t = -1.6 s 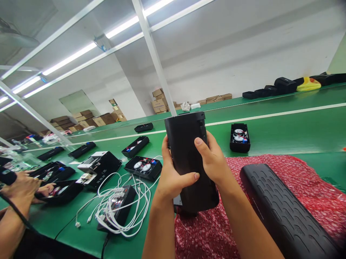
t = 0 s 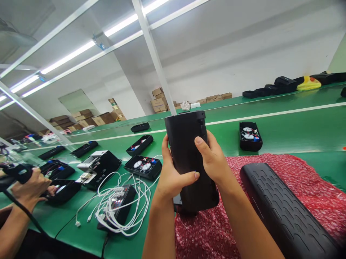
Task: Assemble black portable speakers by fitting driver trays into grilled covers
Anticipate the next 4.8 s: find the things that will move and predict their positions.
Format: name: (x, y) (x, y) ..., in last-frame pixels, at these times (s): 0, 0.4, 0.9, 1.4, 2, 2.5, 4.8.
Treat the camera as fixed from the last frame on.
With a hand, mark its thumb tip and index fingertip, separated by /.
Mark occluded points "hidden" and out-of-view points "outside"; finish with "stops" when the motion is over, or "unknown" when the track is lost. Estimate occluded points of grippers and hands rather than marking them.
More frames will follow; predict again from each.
left hand: (201, 172)/(170, 134) (201, 172)/(169, 134) (199, 172)/(167, 135) (197, 172)/(166, 135) (197, 172)/(166, 135) (197, 172)/(167, 135) (169, 165)/(154, 140)

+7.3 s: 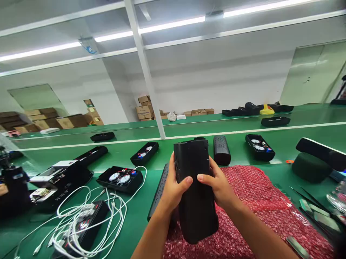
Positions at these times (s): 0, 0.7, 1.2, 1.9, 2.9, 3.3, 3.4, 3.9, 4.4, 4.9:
black portable speaker: (196, 191) (193, 189) (193, 190) (192, 186) (192, 179) (192, 179) (192, 180) (192, 183) stops
left hand: (191, 174)/(177, 152) (187, 167)/(183, 152) (186, 168)/(181, 152) (188, 171)/(175, 151) (191, 176)/(179, 151) (191, 175)/(181, 151) (191, 174)/(180, 152) (190, 172)/(182, 153) (190, 169)/(186, 154) (190, 167)/(187, 154)
right hand: (196, 176)/(198, 154) (196, 188)/(195, 157) (197, 195)/(195, 156) (198, 193)/(200, 153) (197, 197)/(202, 151) (195, 197)/(203, 152) (196, 197)/(202, 152) (195, 195)/(201, 154) (195, 193)/(203, 155) (195, 189)/(202, 154)

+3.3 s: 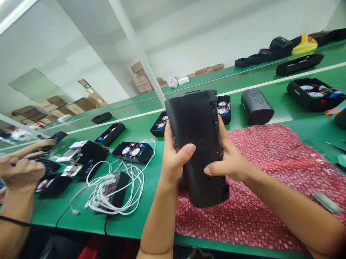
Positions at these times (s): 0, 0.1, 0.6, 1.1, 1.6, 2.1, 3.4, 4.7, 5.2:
black portable speaker: (198, 148) (199, 148) (199, 152) (203, 152) (204, 151) (204, 149) (202, 142) (205, 130) (216, 125)
left hand: (194, 144)/(179, 115) (195, 143)/(177, 115) (193, 140)/(181, 117) (193, 136)/(187, 118) (193, 133)/(189, 119) (193, 133)/(190, 120) (199, 140)/(184, 119) (173, 148)/(160, 116) (116, 131)/(122, 121)
right hand: (204, 170)/(211, 112) (205, 170)/(210, 111) (203, 168)/(209, 115) (203, 164)/(211, 117) (203, 159)/(210, 116) (204, 157)/(209, 117) (203, 164)/(216, 112) (212, 147)/(208, 117) unknown

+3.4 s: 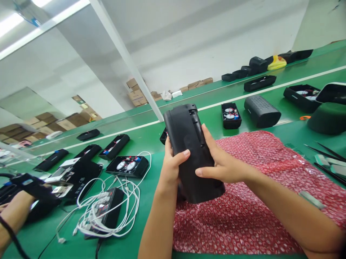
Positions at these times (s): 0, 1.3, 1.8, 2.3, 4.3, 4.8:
black portable speaker: (194, 153) (196, 141) (207, 136) (213, 133) (212, 124) (212, 124)
black portable speaker: (180, 192) (180, 192) (180, 192) (180, 192) hidden (163, 181)
black speaker driver tray: (164, 135) (164, 135) (164, 135) (164, 135) hidden (257, 176)
left hand: (190, 150)/(178, 132) (166, 159)/(155, 131) (115, 147)/(121, 138) (158, 145)/(157, 142) unknown
right hand: (196, 173)/(204, 125) (203, 156)/(199, 129) unknown

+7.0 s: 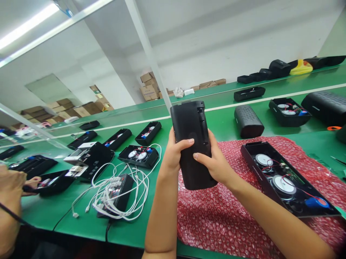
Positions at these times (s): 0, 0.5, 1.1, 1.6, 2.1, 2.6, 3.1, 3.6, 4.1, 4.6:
black portable speaker: (194, 145) (194, 146) (194, 145) (194, 146) (193, 147) (186, 150) (185, 146) (193, 150) stops
left hand: (194, 140)/(184, 124) (194, 140)/(184, 124) (193, 140)/(185, 124) (193, 141)/(185, 124) (193, 140)/(184, 125) (182, 148)/(178, 128) (180, 146)/(166, 124) (192, 141)/(174, 122) (192, 141)/(175, 123) (192, 141)/(173, 121)
right hand: (193, 153)/(203, 127) (194, 154)/(203, 128) (194, 154)/(203, 128) (194, 155)/(203, 128) (193, 155)/(203, 128) (191, 177)/(211, 125) unknown

